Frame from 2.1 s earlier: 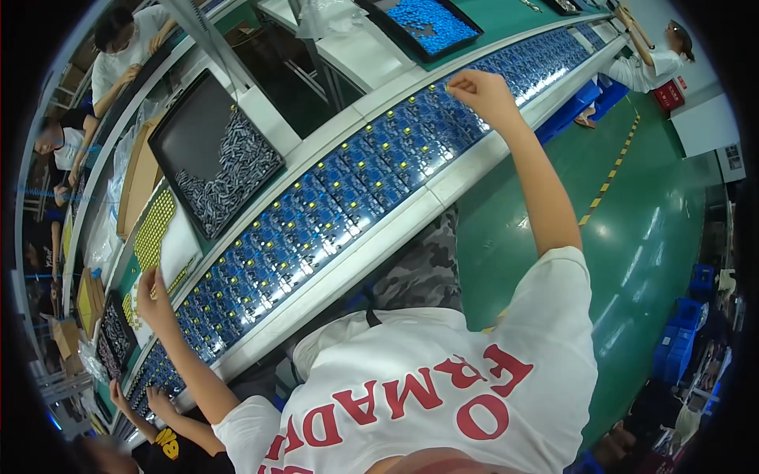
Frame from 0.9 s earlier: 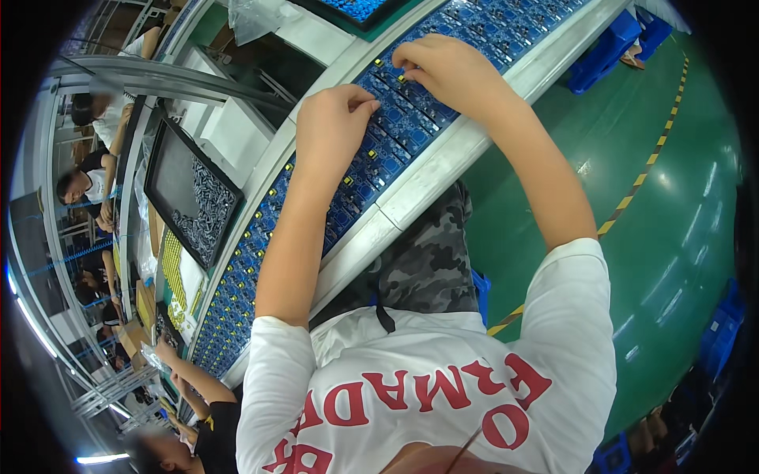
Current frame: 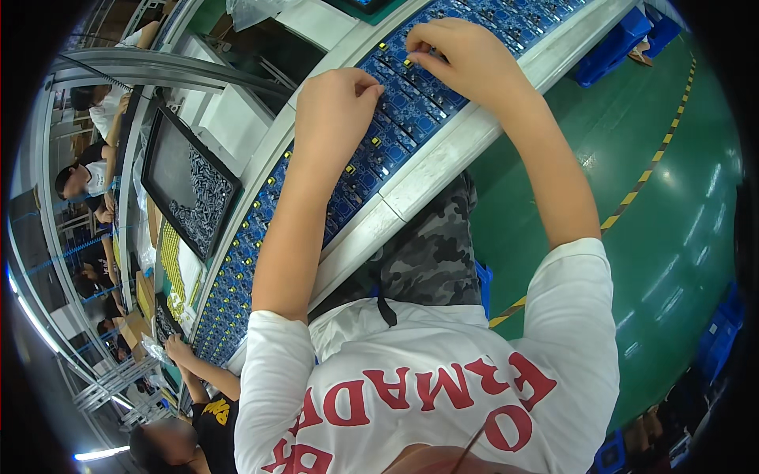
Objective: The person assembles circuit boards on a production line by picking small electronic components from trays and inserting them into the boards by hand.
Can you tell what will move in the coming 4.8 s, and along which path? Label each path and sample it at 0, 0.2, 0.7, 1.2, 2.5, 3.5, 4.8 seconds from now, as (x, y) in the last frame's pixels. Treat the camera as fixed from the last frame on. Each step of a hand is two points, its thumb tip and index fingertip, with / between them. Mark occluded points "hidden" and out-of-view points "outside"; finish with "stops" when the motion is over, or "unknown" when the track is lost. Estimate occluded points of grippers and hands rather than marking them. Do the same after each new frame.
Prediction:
small yellow component: hidden hidden hidden hidden hidden (172, 226) (439, 73)
small yellow component: hidden hidden hidden hidden hidden (179, 237) (323, 185)
right hand: (415, 54)/(416, 44) (414, 54)/(415, 43) (423, 44)/(424, 33) (408, 57)/(376, 56) (232, 168)/(225, 162) (189, 241)/(190, 236) (448, 77)/(444, 71)

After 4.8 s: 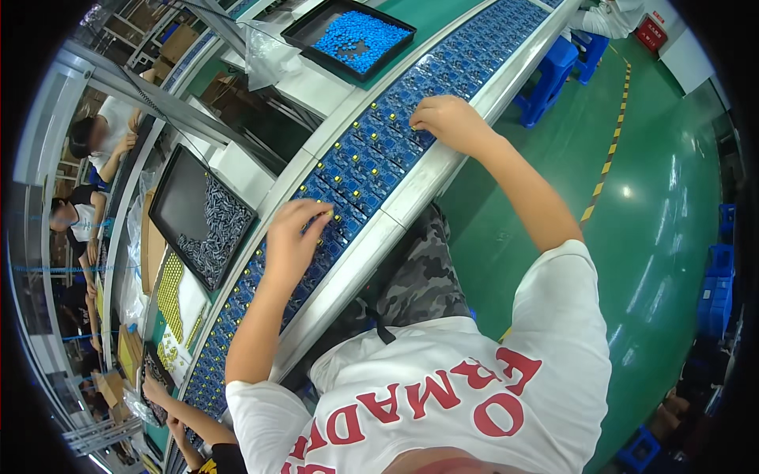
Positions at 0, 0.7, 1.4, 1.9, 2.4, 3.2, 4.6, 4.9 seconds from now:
small yellow component: (331, 213) (393, 144) stops
left hand: (322, 213)/(323, 202) (389, 145)/(388, 139) (387, 149)/(385, 146) (385, 149)/(386, 143) (386, 151)/(387, 145) (257, 218)/(253, 205) (188, 322)/(190, 320) (189, 321)/(188, 318)
right hand: (419, 127)/(416, 123) (412, 129)/(408, 125) (411, 129)/(408, 126) (412, 129)/(408, 125) (412, 127)/(409, 124) (419, 126)/(414, 122) (190, 306)/(190, 304) (184, 312)/(183, 308)

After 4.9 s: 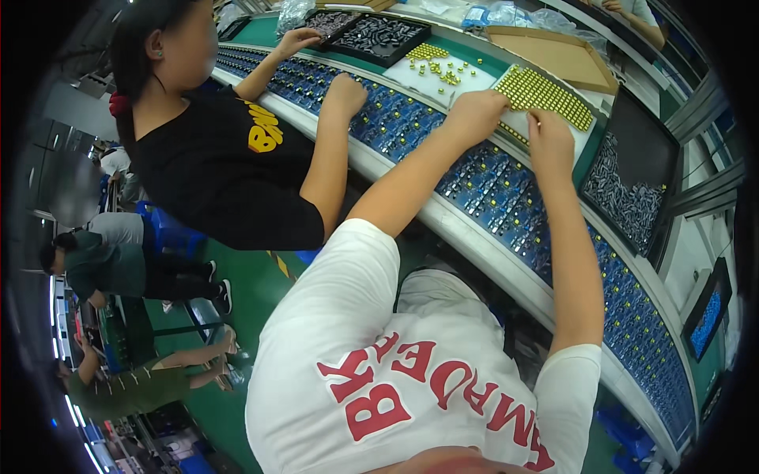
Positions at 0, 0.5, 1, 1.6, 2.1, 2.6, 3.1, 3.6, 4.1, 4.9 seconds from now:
small yellow component: (529, 113) (655, 324) (665, 370) (673, 344) (674, 340) hidden hidden hidden (676, 354) (676, 354)
small yellow component: (508, 103) (485, 77) (638, 225) (669, 347) (663, 333) (565, 207) (475, 165) (500, 160) (631, 301) (667, 367)
small yellow component: hidden hidden hidden hidden hidden hidden (552, 108) (599, 158) (655, 382) (655, 371)
left hand: (505, 111)/(505, 108) (488, 85)/(478, 77) (630, 215)/(633, 204) (663, 337)/(666, 334) (655, 322)/(659, 318) (555, 204)/(558, 196) (467, 166)/(468, 159) (489, 160)/(491, 149) (622, 290)/(627, 284) (663, 362)/(667, 355)
right hand: (531, 117)/(532, 113) (656, 332)/(659, 325) (665, 374)/(667, 372) (674, 345)/(676, 342) (673, 344)/(679, 339) (648, 259)/(648, 247) (558, 125)/(556, 125) (591, 184)/(591, 181) (655, 386)/(657, 384) (654, 375)/(657, 374)

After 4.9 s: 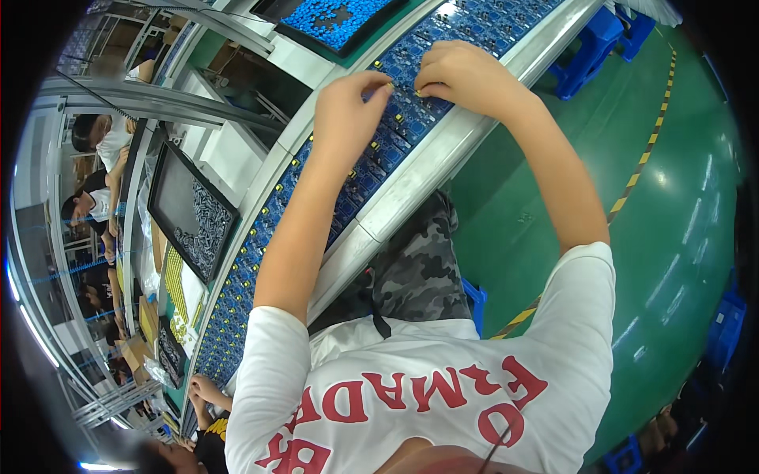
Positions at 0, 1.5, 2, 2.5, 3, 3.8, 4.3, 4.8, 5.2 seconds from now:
small yellow component: (389, 87) (396, 79) (349, 133) stops
small yellow component: hidden hidden hidden hidden hidden (187, 283) (184, 293) (467, 82) (527, 64)
small yellow component: hidden hidden hidden hidden hidden (186, 298) (187, 297) (184, 317) (287, 307)
left hand: (391, 90)/(386, 80) (393, 76)/(391, 72) (366, 85)/(364, 69) (181, 291)/(170, 288) (195, 315)/(185, 309) (192, 301)/(194, 303) (192, 303)/(191, 301) (189, 318)/(185, 314) (290, 316)/(284, 303)

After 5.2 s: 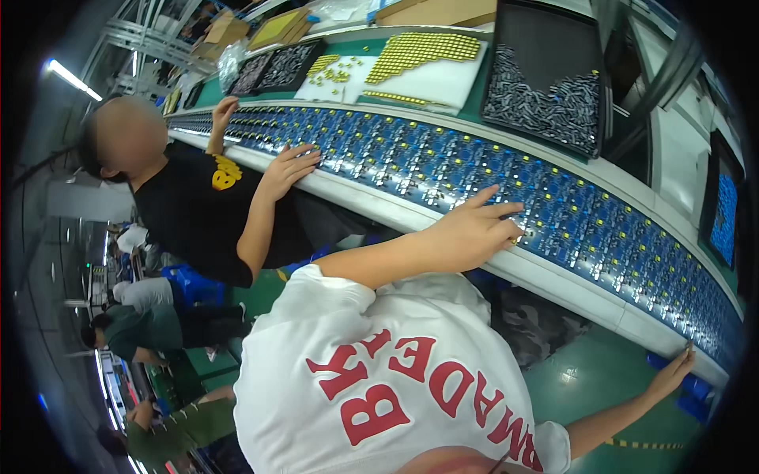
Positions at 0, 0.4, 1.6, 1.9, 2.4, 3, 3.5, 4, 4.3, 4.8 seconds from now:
small yellow component: (690, 347) (690, 332) (679, 319) (672, 329) (647, 313) (637, 300) (636, 298) (664, 287) (685, 253) (673, 268)
small yellow component: (516, 241) (501, 226) (476, 208) (539, 227) (659, 255) (686, 248) (684, 245) (696, 230) stops
left hand: (505, 246)/(518, 235) (492, 237)/(504, 224) (473, 216)/(479, 208) (521, 229)/(535, 221) (643, 242)/(651, 242) (682, 240)/(682, 232) (680, 237)/(680, 227) (673, 211)/(675, 201) (521, 85)/(519, 79) (412, 67)/(407, 53)
right hand: (686, 355)/(692, 347) (690, 334)/(694, 331) (677, 324)/(682, 318) (671, 329)/(675, 325) (656, 325)/(660, 318) (651, 320)/(658, 313) (650, 320)/(656, 315) (676, 309)/(679, 304) (691, 267)/(694, 263) (681, 275)/(684, 271)

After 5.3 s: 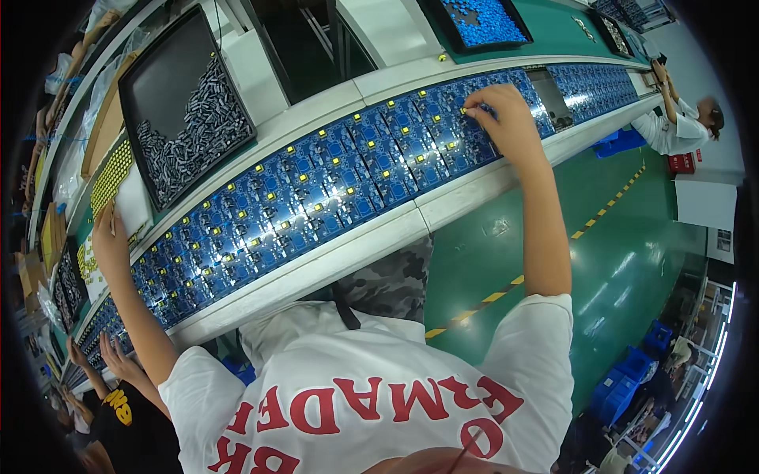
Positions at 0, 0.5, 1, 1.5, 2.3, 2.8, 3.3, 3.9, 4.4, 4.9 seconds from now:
small yellow component: (441, 57) (442, 58) (448, 81) (451, 85) hidden hidden hidden hidden hidden hidden
small yellow component: hidden hidden hidden (110, 230) (184, 155) (470, 129) (467, 131) (466, 132) (471, 133) hidden
left hand: (115, 212)/(108, 202) (116, 235)/(110, 228) (111, 235)/(107, 228) (107, 234)/(103, 228) (178, 167)/(180, 149) (468, 132)/(472, 125) (465, 128)/(464, 122) (466, 127)/(466, 122) (470, 126)/(474, 124) (229, 145)/(242, 123)
right hand: (472, 106)/(468, 97) (448, 57)/(447, 50) (463, 82)/(455, 73) (461, 86)/(457, 78) (513, 115)/(511, 104) (447, 238)/(450, 233) (440, 236)/(442, 230) (443, 236)/(445, 229) (442, 239)/(443, 233) (452, 236)/(449, 231)

